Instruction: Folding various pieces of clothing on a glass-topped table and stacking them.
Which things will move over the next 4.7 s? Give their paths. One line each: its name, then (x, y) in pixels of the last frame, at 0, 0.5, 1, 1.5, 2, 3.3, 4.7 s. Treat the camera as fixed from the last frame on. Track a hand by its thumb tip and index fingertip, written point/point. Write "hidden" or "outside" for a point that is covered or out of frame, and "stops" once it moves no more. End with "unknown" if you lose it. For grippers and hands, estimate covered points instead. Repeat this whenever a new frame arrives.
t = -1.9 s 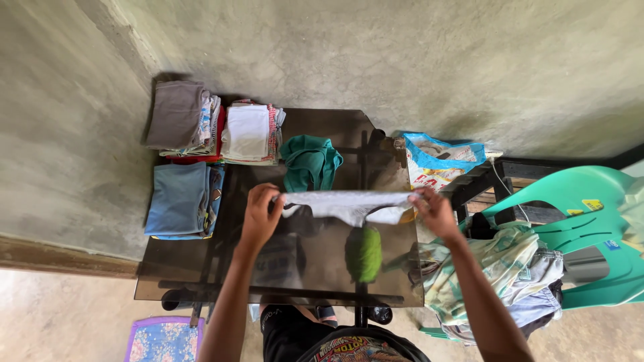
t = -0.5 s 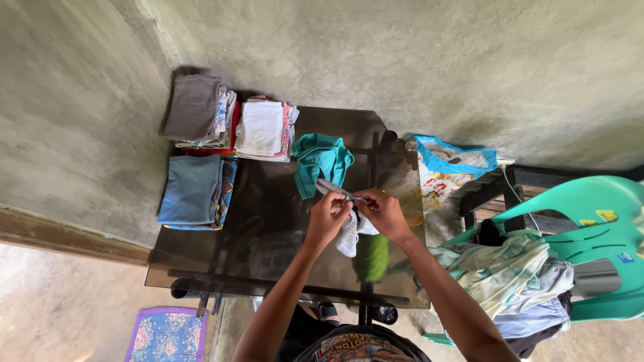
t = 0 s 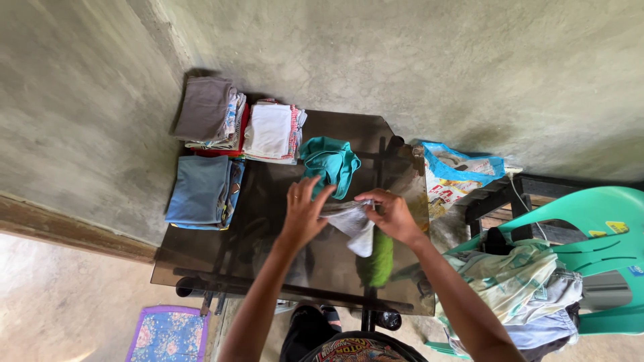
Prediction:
heather gray garment: (352, 223) (322, 206) (275, 211) (242, 181) (261, 230) (265, 226) (265, 226)
teal tank top: (329, 165) (329, 165) (329, 165) (329, 165) (329, 165) (332, 165) (372, 226)
left hand: (325, 206)/(331, 186) (302, 191)/(302, 185) (261, 200)/(257, 190) (240, 206)/(233, 193) (258, 250)/(260, 237) (293, 260)/(291, 237) (350, 219)/(348, 217)
right hand: (366, 209)/(357, 198) (359, 204)/(358, 193) (304, 210)/(303, 197) (292, 209)/(284, 199) (297, 241)/(290, 229) (333, 197)/(325, 181) (391, 238)/(390, 229)

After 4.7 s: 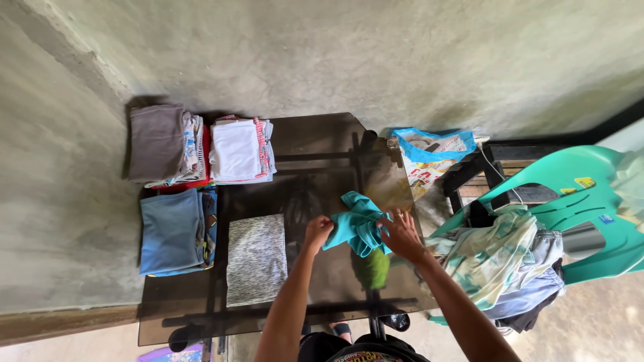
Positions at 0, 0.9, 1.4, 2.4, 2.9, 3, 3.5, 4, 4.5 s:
teal tank top: (359, 225) (359, 234) (330, 210) (360, 221) (382, 235) (378, 237) (334, 210) (345, 241) (331, 233)
left hand: (335, 220)/(333, 219) (334, 192)/(334, 190) (299, 199)/(307, 193) (385, 263)/(391, 239) (392, 261)/(386, 275) (379, 237)/(377, 252) (283, 194)/(291, 202) (327, 222)/(330, 215) (320, 236)/(310, 231)
right hand: (381, 235)/(377, 226) (362, 185)/(358, 185) (375, 192)/(377, 175) (336, 216)/(327, 207) (336, 210)/(330, 205) (337, 207)/(332, 203) (380, 175)/(371, 175) (344, 208)/(330, 189) (360, 256)/(341, 231)

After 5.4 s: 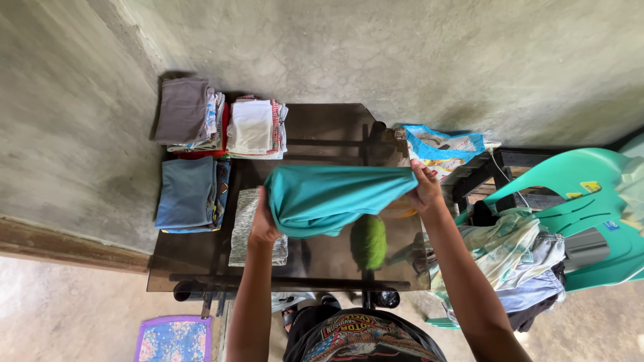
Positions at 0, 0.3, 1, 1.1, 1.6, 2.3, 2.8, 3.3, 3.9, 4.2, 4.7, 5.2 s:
teal tank top: (332, 196) (351, 213) (335, 221) (333, 213) (323, 196) (321, 190) (335, 193) (337, 192) (346, 174) (344, 170) (346, 112) (397, 19)
left hand: (258, 186)/(292, 182) (319, 211)/(328, 214) (335, 213)/(350, 215) (326, 218)/(337, 212) (307, 206)/(313, 198) (243, 169)/(244, 172) (323, 178)/(323, 159) (318, 192)/(308, 184) (290, 168)/(291, 168) (293, 139)/(288, 134) (271, 72)/(279, 71) (298, 46)/(308, 16)
right hand: (415, 160)/(411, 161) (404, 175)/(406, 166) (339, 232)/(331, 212) (343, 212)/(344, 194) (357, 191)/(357, 172) (404, 182)/(418, 170) (345, 196)/(347, 162) (347, 158)/(345, 150) (402, 140)/(405, 131) (417, 130)/(420, 126) (427, 79)/(427, 73) (472, 33)/(472, 5)

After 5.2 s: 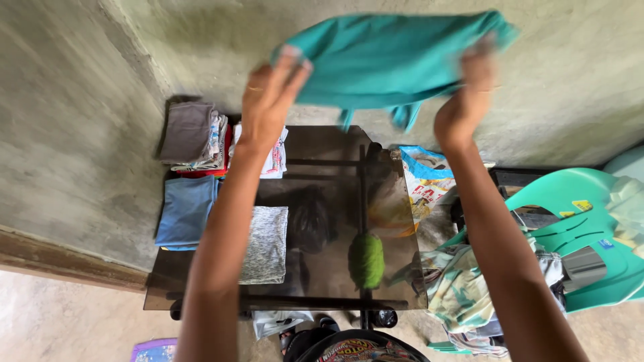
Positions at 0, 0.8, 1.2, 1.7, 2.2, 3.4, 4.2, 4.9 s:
teal tank top: (387, 62) (341, 140) (346, 177) (339, 235) (338, 239) (345, 253) (350, 222) (354, 256)
left hand: (290, 85)/(299, 58) (273, 99)/(277, 93) (287, 201)/(295, 193) (291, 282)/(298, 276) (291, 230)/(289, 223) (301, 217)/(297, 212) (284, 204)/(274, 197) (291, 223)/(282, 194)
right hand: (462, 77)/(460, 52) (431, 109)/(421, 102) (416, 194)/(400, 185) (392, 278)/(392, 267) (387, 220)/(378, 215) (393, 212)/(393, 215) (426, 200)/(423, 193) (418, 221)/(424, 189)

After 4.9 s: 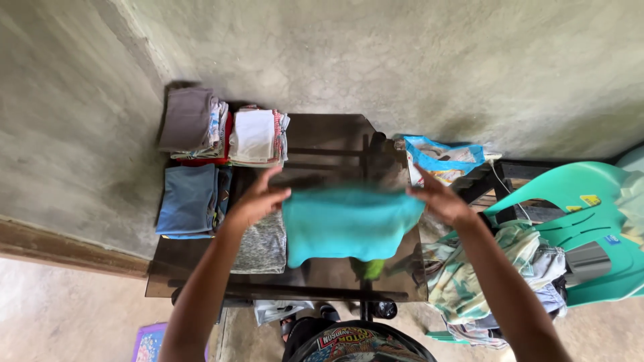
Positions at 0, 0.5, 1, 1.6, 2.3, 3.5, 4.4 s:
teal tank top: (348, 223) (348, 210) (347, 174) (336, 232) (343, 238) stops
left hand: (290, 192)/(281, 166) (296, 181)/(300, 174) (294, 182)/(299, 173) (295, 255)/(294, 246) (326, 209)/(313, 209) (313, 230)/(305, 212) (308, 254)/(290, 243)
right hand: (408, 191)/(415, 163) (405, 181)/(401, 166) (399, 176)/(395, 164) (379, 246)/(377, 234) (321, 221)/(327, 216) (360, 216)/(370, 208) (373, 250)/(386, 229)

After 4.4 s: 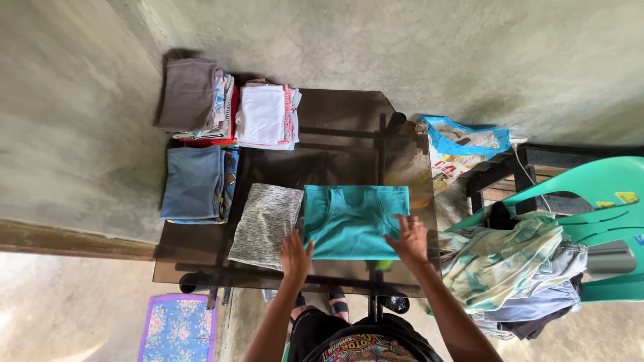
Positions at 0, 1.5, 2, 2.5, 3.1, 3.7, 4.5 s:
teal tank top: (356, 222) (374, 221) (374, 228) (339, 218) (215, 174) (207, 166) (204, 176)
left hand: (313, 240)/(295, 228) (399, 244)/(391, 215) (364, 250)/(359, 230) (320, 225)/(314, 205) (188, 200)/(178, 172) (186, 196)/(180, 178) (222, 188)/(215, 170)
right hand: (382, 239)/(398, 217) (391, 209)/(400, 191) (388, 242)/(390, 213) (355, 217)/(348, 195) (228, 176)/(221, 141) (222, 171)/(218, 136) (304, 197)/(315, 181)

